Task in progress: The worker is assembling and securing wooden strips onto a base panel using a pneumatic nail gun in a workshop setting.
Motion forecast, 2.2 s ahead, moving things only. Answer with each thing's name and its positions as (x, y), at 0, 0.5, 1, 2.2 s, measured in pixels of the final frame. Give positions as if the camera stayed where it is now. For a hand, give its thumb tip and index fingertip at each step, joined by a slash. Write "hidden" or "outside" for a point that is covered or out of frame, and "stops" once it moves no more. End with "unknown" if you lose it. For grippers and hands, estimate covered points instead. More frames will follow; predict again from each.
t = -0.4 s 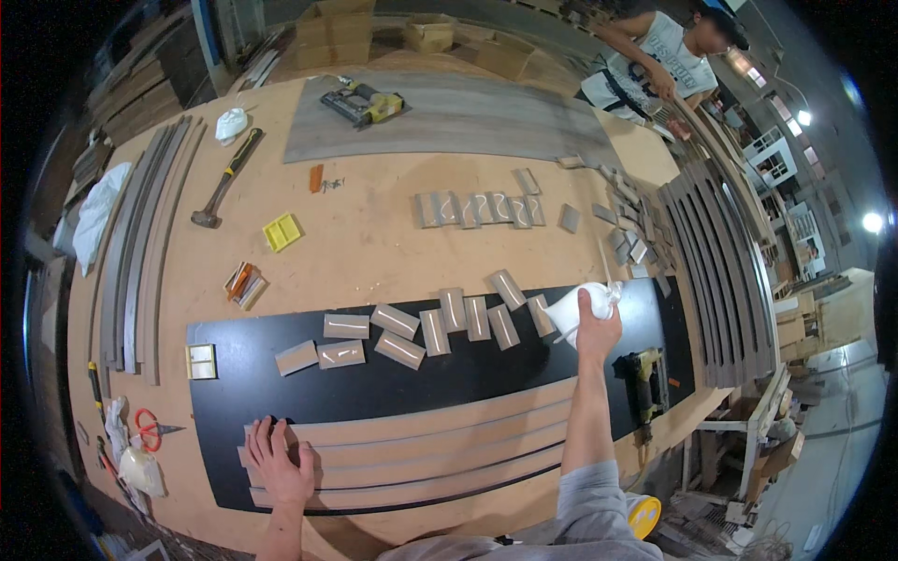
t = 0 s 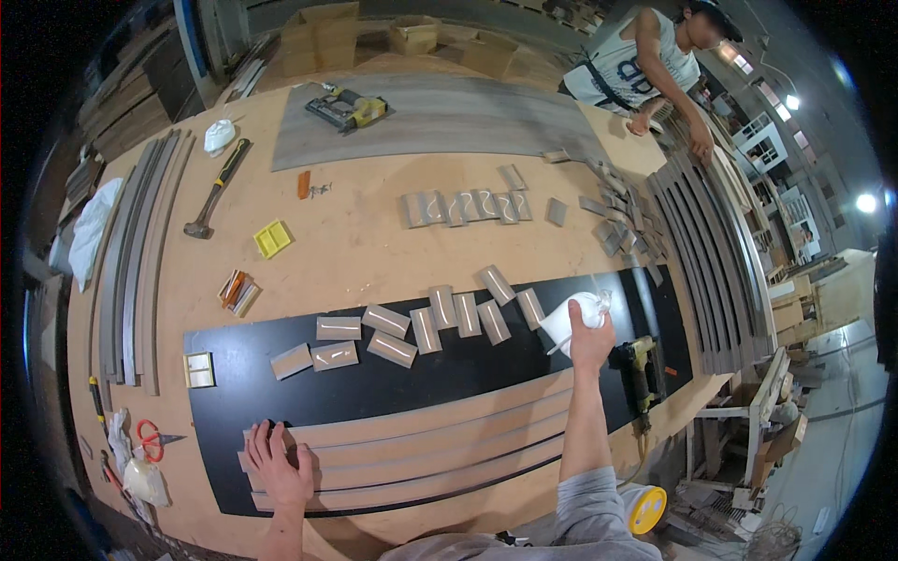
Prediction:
white plastic glue bag: (570, 320) (586, 317) (338, 327) (331, 323)
right hand: (575, 303)/(592, 305) (633, 310)/(592, 280) (334, 313)/(344, 302) (318, 323)/(338, 300)

